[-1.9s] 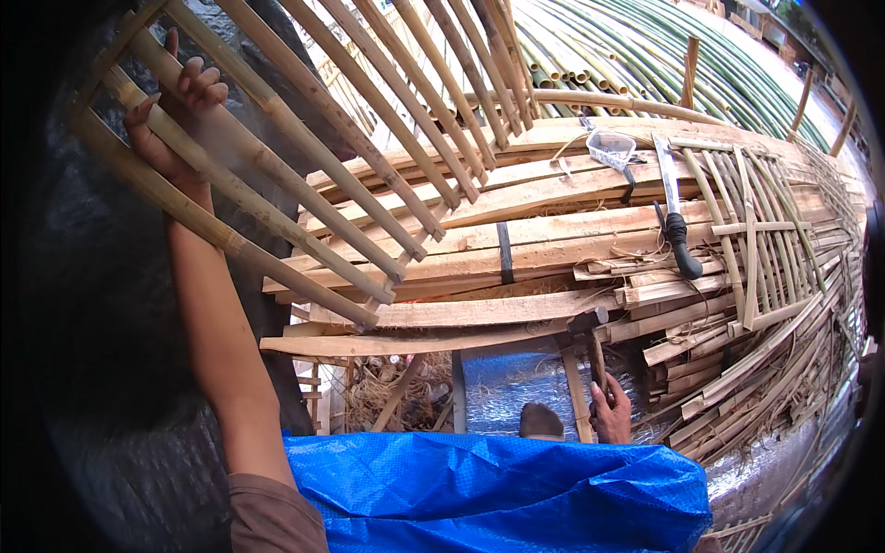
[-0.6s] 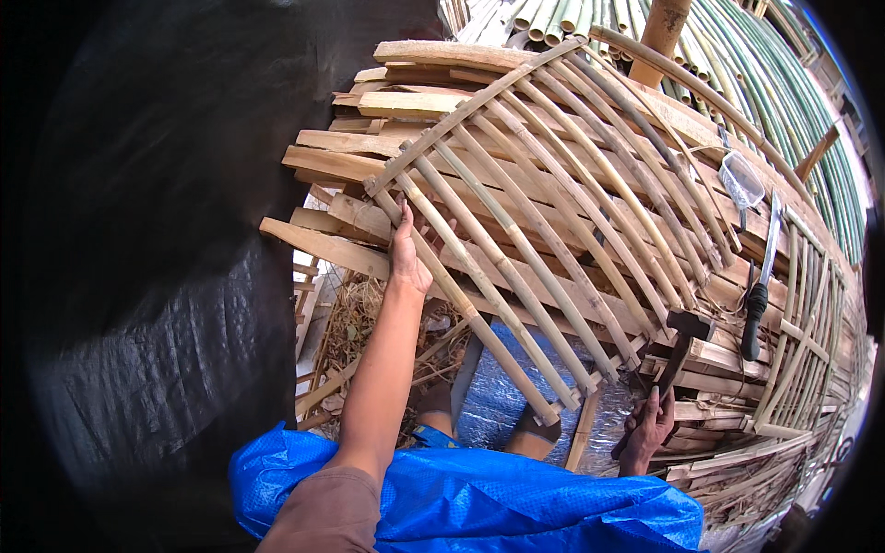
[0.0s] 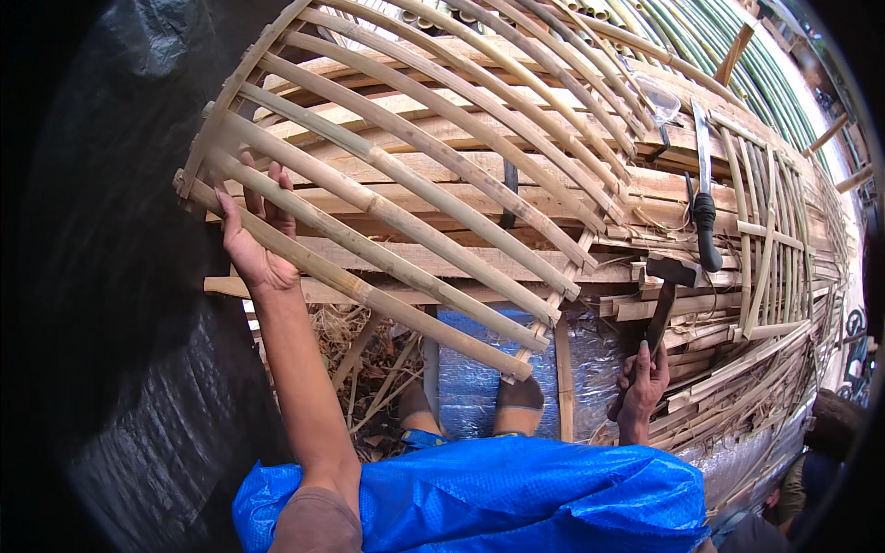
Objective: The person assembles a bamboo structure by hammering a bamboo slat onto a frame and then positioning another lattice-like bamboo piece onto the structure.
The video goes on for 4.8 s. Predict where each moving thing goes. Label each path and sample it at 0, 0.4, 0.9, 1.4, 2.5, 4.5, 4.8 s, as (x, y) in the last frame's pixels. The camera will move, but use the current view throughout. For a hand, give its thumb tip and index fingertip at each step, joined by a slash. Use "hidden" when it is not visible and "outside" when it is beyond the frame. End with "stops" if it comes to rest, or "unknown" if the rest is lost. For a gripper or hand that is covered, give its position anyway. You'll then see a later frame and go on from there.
large bamboo lattice panel: (442, 187) (491, 136) (496, 107) (492, 98) (486, 99) (472, 96) (485, 93)
wooden-handled hammer: (660, 315) (650, 313) (651, 291) (585, 256) (491, 177) (385, 144) (392, 130)
left hand: (222, 200)/(225, 167) (353, 214)/(346, 204) (438, 187)/(463, 223) (443, 168)/(462, 211) (373, 125)/(352, 124) (377, 120)/(371, 96) (380, 120)/(361, 97)
right hand: (645, 345)/(646, 333) (636, 344)/(636, 332) (639, 330)/(641, 315) (589, 308)/(593, 279) (503, 213)/(510, 200) (427, 180)/(434, 163) (423, 165)/(432, 154)

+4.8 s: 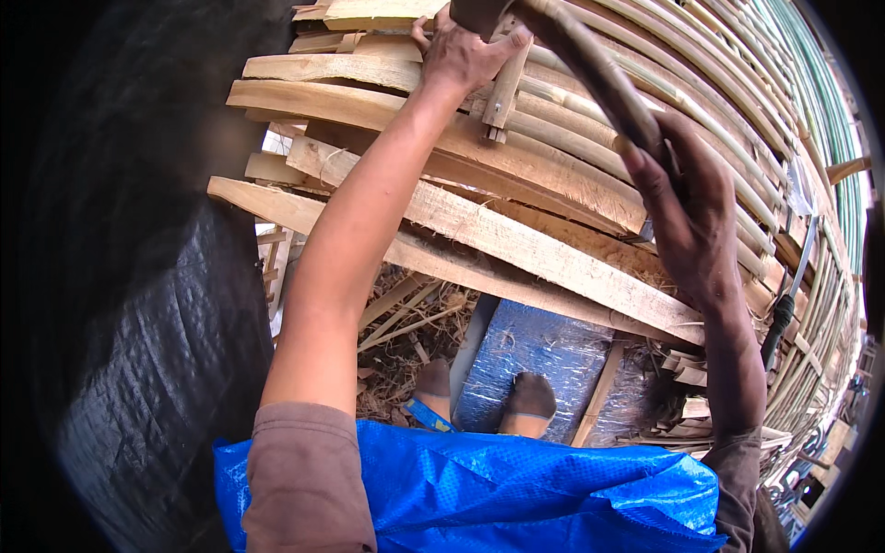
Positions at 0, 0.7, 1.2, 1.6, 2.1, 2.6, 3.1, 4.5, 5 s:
large bamboo lattice panel: (671, 76) (663, 74) (668, 65) (686, 63) (672, 80) (666, 77) (679, 92) (709, 106) hidden
wooden-handled hammer: (588, 72) (570, 106) (617, 72) (657, 69) (629, 102) (726, 177) (712, 267) (699, 303) (726, 342)
left hand: (521, 34)/outside (532, 31)/outside (531, 31)/outside (528, 29)/outside (528, 29)/outside (523, 30)/(501, 7) (536, 26)/(491, 15) outside unknown
right hand: (623, 154)/(626, 136) (618, 174)/(625, 155) (630, 168)/(633, 141) (649, 153)/(651, 123) (615, 179)/(624, 140) (716, 253)/(709, 233) (697, 331)/(695, 310) (677, 357)/(671, 342) (695, 391)/(691, 376)

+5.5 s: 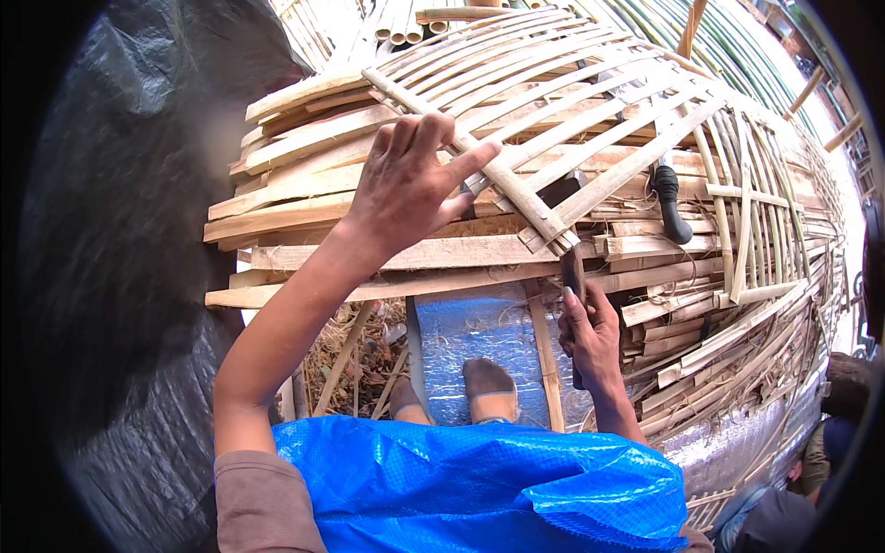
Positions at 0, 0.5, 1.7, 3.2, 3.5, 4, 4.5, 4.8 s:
large bamboo lattice panel: (567, 111) outside (471, 37) (193, 148) (192, 70) (261, 145) (294, 218) (292, 219)
wooden-handled hammer: (571, 259) (566, 186) (558, 237) (592, 266) (597, 268) (594, 270) (618, 275) (607, 275)
left hand: (457, 194)/(482, 146) (486, 34)/outside (397, 65)/(363, 27) unknown
right hand: (567, 295)/(564, 286) (571, 258)/(566, 243) (558, 296)/(557, 289) (570, 304)/(576, 304) (576, 304)/(583, 307) (576, 312)/(584, 313) (599, 305)/(606, 309) (590, 306)/(597, 307)

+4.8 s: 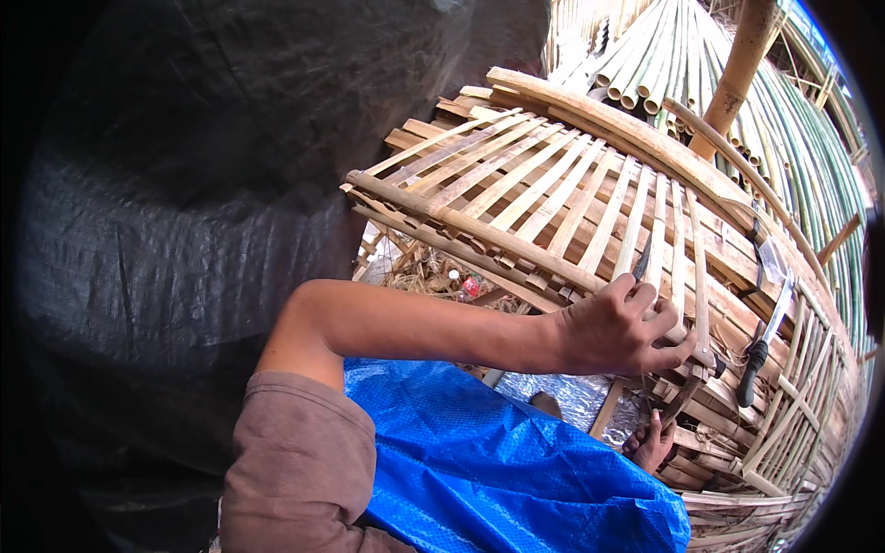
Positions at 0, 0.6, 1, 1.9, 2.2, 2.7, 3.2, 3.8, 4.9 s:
large bamboo lattice panel: (553, 200) (698, 105) (632, 135) (583, 274) (577, 290) (559, 293) (558, 295) (557, 300) (555, 265)
wooden-handled hammer: (684, 397) (688, 400) (684, 390) (673, 404) (679, 409) (677, 398) (673, 398) (669, 400) (740, 356)
right hand: (659, 412)/(661, 416) (661, 415)/(664, 419) (656, 410)/(658, 415) (648, 421)/(650, 425) (652, 422)/(655, 426) (651, 415)/(656, 416) (649, 414)/(653, 418) (644, 417)/(649, 419) (726, 392)/(745, 379)

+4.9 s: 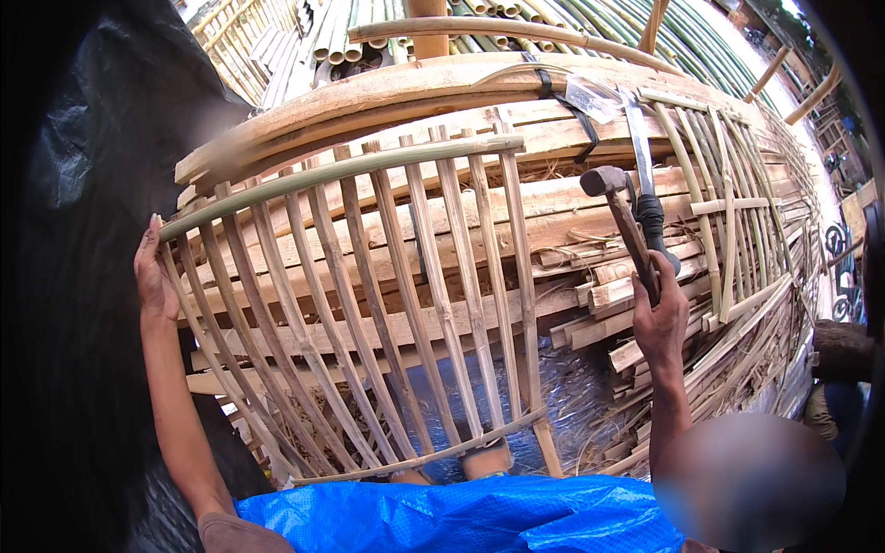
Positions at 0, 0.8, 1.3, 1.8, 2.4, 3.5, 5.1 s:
large bamboo lattice panel: (359, 304) (343, 258) (348, 259) (353, 275) (353, 281) (353, 278) (487, 303)
wooden-handled hammer: (626, 228) (598, 243) stops
left hand: (151, 223)/(162, 217) (141, 211)/(151, 211) (141, 238)/(149, 228) (160, 260)/(169, 251) (163, 262)/(172, 256) (147, 273)/(155, 267) (298, 176)/(300, 180)
right hand: (636, 281)/(650, 253) (616, 85)/(612, 82) (599, 105)/(595, 98) (588, 103)/(588, 94) (591, 102)/(594, 98) (599, 97)/(602, 94) (655, 216)/(638, 221)

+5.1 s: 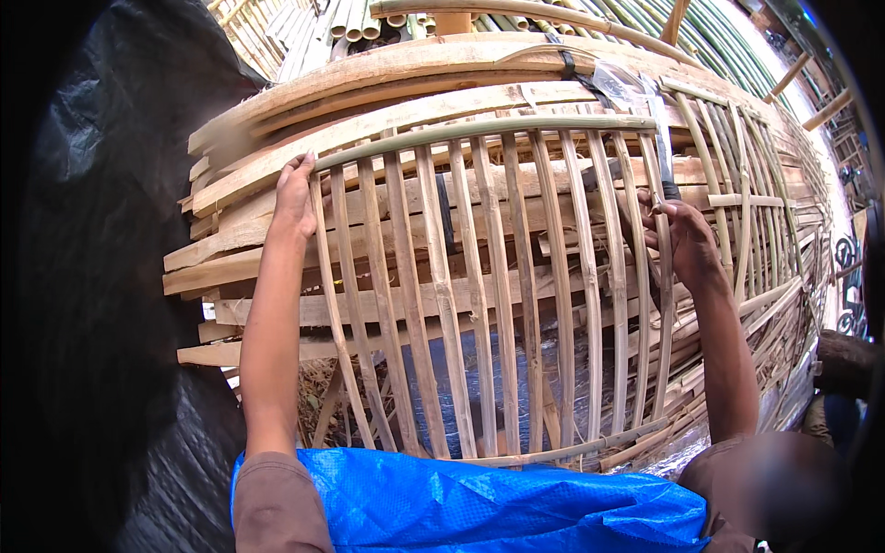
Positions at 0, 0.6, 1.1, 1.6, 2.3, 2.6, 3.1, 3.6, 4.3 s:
large bamboo lattice panel: (498, 283) (517, 262) (525, 282) (535, 293) (521, 296) (505, 297) (518, 290) (528, 297) (531, 303)
left hand: (309, 150)/(311, 154) (326, 146)/(328, 154) (352, 160)/(340, 174) (353, 165)/(338, 167) (358, 176)/(363, 156) (359, 178)/(363, 169) (367, 174)/(361, 174) (372, 184)/(366, 183) (372, 185)/(366, 180)
right hand: (672, 205)/(654, 209) (676, 160)/(665, 161) (680, 186)/(671, 187) (693, 187)/(686, 184) (421, 198)/(424, 190) (366, 186)/(373, 177) (369, 193)/(380, 188) (670, 191)/(670, 190) (676, 302)/(668, 277)

